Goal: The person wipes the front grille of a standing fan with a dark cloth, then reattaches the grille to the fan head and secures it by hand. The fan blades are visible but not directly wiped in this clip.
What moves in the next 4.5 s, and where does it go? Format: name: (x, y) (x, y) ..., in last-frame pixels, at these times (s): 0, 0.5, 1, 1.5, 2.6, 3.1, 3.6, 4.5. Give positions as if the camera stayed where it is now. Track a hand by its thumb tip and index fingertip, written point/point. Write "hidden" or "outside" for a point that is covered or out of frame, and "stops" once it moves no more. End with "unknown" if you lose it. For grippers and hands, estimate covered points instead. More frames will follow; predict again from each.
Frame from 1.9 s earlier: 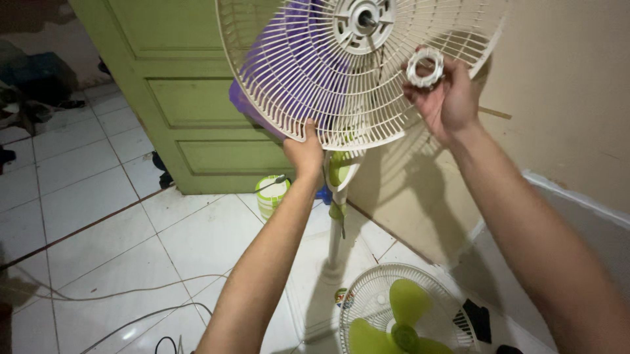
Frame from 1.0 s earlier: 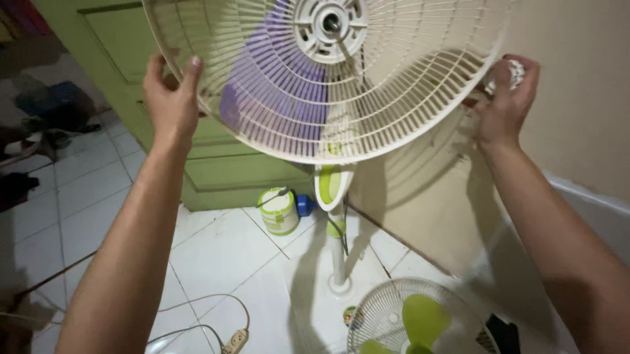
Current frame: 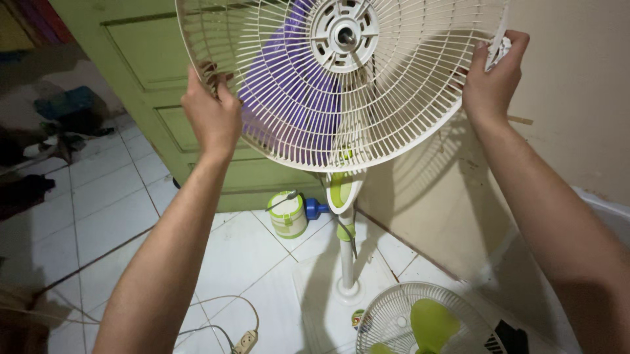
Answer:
white plastic locking ring nut: (499, 51) (501, 56) (499, 58) (508, 47) (370, 29) (353, 37) stops
left hand: (219, 77)/(218, 65) (235, 75)/(242, 28) (346, 71)/(335, 12) (350, 64)/(329, 16) (354, 66)/(334, 20) (353, 65)/(333, 18) (351, 73)/(333, 19) (350, 80)/(333, 20)
right hand: (486, 47)/(501, 37) (488, 51)/(503, 40) (481, 52)/(500, 45) (487, 52)/(514, 32) (369, 56)/(366, 20) (359, 63)/(358, 24) (357, 63)/(354, 26) (363, 59)/(352, 27)

